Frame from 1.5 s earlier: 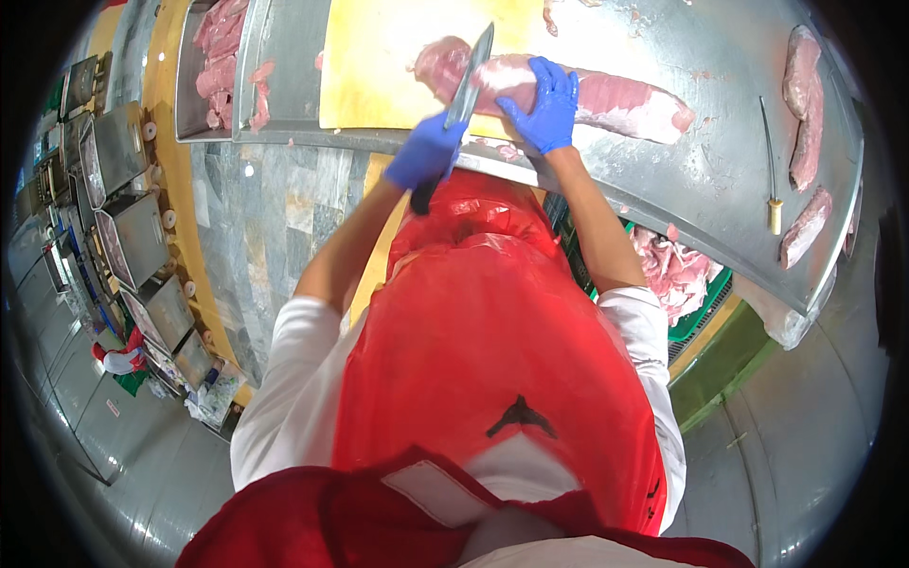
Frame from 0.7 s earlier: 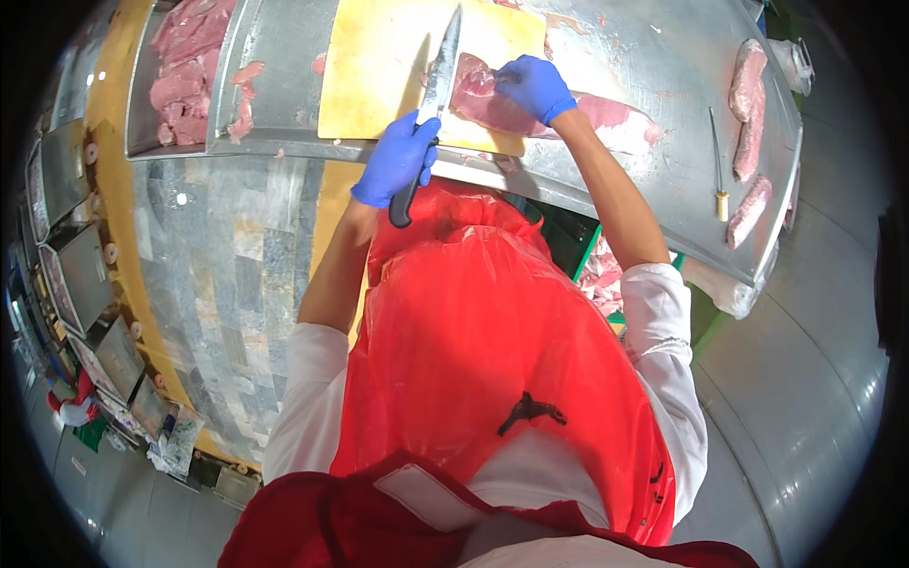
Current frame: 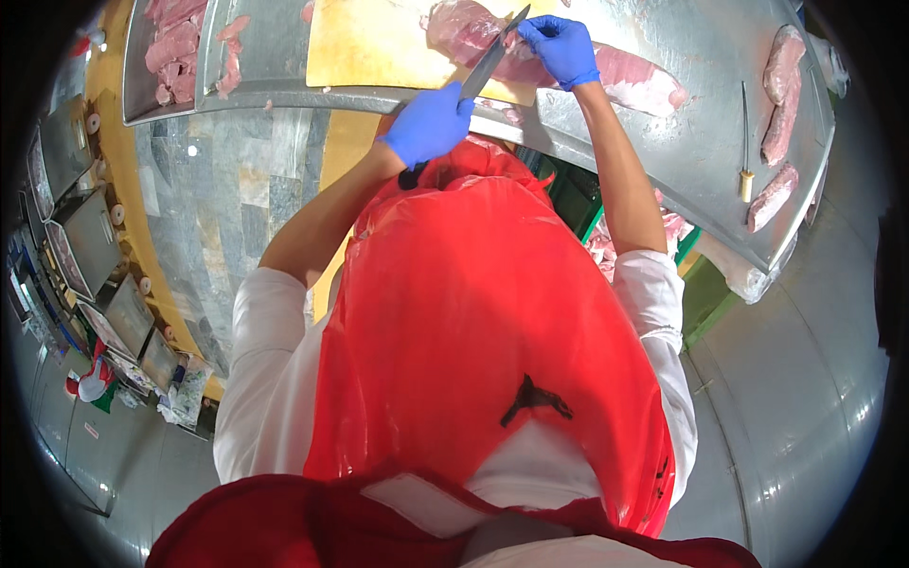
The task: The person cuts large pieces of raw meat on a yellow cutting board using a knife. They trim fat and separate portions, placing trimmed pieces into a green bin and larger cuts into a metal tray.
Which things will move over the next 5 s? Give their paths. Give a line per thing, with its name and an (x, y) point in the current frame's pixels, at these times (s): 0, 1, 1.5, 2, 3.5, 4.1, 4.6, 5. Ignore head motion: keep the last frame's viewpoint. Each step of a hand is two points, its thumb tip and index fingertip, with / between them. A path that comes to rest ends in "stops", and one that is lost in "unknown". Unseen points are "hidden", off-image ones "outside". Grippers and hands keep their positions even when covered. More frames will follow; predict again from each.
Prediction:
large knife with black handle: (466, 94) (359, 75) (441, 50) (495, 83) (558, 100) (591, 66) (645, 205) (551, 83)
long raw pork loin: (561, 60) (565, 59) (562, 58) (572, 64) (578, 70) (597, 74) (616, 82) (616, 82)
thin strip of meat and fat: hidden hidden hidden hidden (616, 67) (664, 68) (798, 129) (756, 297)
left hand: (468, 98)/(459, 95) (390, 75)/(388, 77) (453, 53)/(448, 62) (502, 90)/(492, 96) (564, 104)/(548, 102) (603, 82)/(586, 84) (648, 214)/(638, 210) (551, 103)/(543, 101)
right hand: (521, 24)/(523, 26) (513, 44)/(512, 37) (519, 48)/(508, 44) (547, 55)/(546, 46) (627, 35)/(626, 38) (675, 37)/(668, 40) (836, 177)/(835, 165) (736, 313)/(736, 305)

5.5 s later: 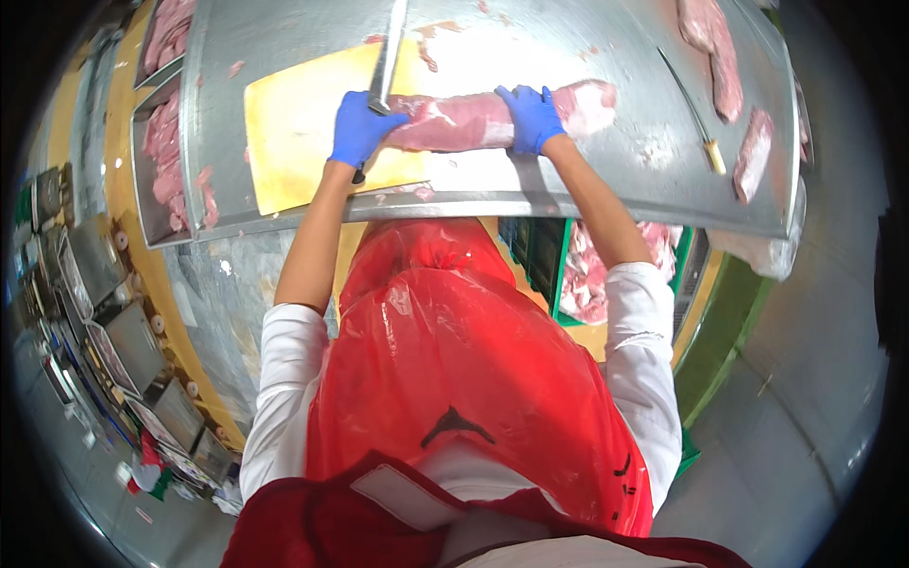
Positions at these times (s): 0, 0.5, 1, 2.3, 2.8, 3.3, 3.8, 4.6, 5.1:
large knife with black handle: (379, 92) (314, 131) (213, 173) (280, 157) (277, 159) (274, 132) (301, 157) (253, 158) (292, 158)
long raw pork loin: (490, 119) (391, 118) (281, 110) (309, 118) (311, 116) (320, 110) (322, 109) (312, 112) (320, 117)
left hand: (409, 116)/(385, 111) (346, 155)/(330, 157) (240, 183)/(228, 190) (281, 160)/(278, 160) (273, 165)/(273, 166) (273, 137)/(270, 141) (304, 171)/(309, 169) (253, 171)/(262, 178) (291, 167)/(289, 166)
right hand: (514, 138)/(501, 91) (459, 111)/(455, 56) (354, 136)/(341, 85) (367, 169)/(369, 162) (330, 131)/(328, 92) (321, 126)/(319, 84) (323, 119)/(320, 83) (304, 127)/(313, 115) (311, 124)/(329, 124)

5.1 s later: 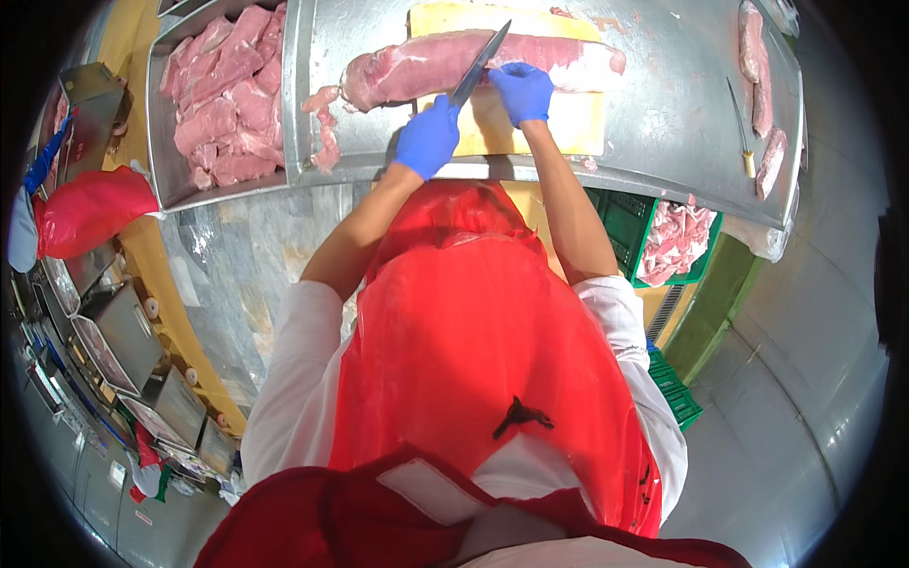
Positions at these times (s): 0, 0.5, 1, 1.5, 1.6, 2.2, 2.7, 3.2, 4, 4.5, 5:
large knife with black handle: (459, 98) (481, 82) (501, 71) (517, 74) (522, 83) (547, 125) (572, 78) (472, 83) (525, 64) (539, 90) (576, 125)
long raw pork loin: (486, 62) (486, 61) (489, 61) (501, 61) (507, 62) (521, 64) (516, 63) (516, 63) (503, 61) stops
wide strip of meat and fat: hidden hidden (533, 83) (577, 68) (583, 68) (612, 67) (776, 156) hidden hidden hidden hidden
left hand: (460, 107)/(448, 106) (481, 98)/(468, 98) (498, 86)/(488, 80) (517, 89)/(505, 90) (525, 101)/(511, 103) (556, 131)/(541, 134) (581, 85)/(583, 97) (484, 91)/(485, 97) (529, 80)/(519, 89) (547, 99)/(546, 104) (587, 127)/(583, 135)
right hand: (491, 68)/(501, 73) (513, 72)/(513, 73) (539, 96)/(540, 91) (596, 72)/(593, 66) (608, 67)/(604, 65) (641, 61)/(637, 55) (800, 198)/(798, 190) (657, 239)/(661, 237) (564, 74)/(575, 31) (563, 69)/(570, 26) (561, 78)/(568, 30)

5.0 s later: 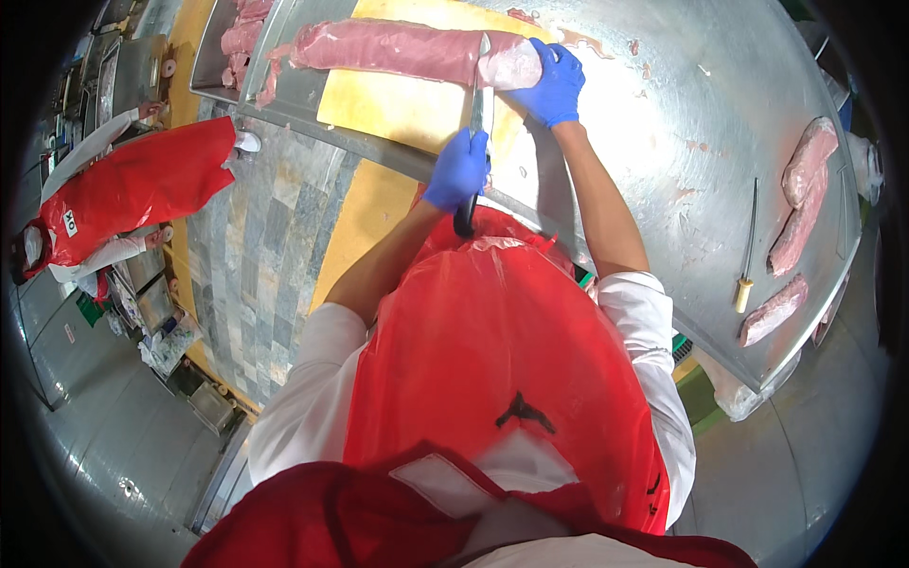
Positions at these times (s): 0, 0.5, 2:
large knife with black handle: (476, 135) (366, 146) (478, 83)
left hand: (486, 140)/(484, 149) (367, 149)/(384, 154) (474, 96)/(468, 100)
right hand: (501, 88)/(532, 40) (492, 78)/(497, 70) (505, 71)/(512, 89)

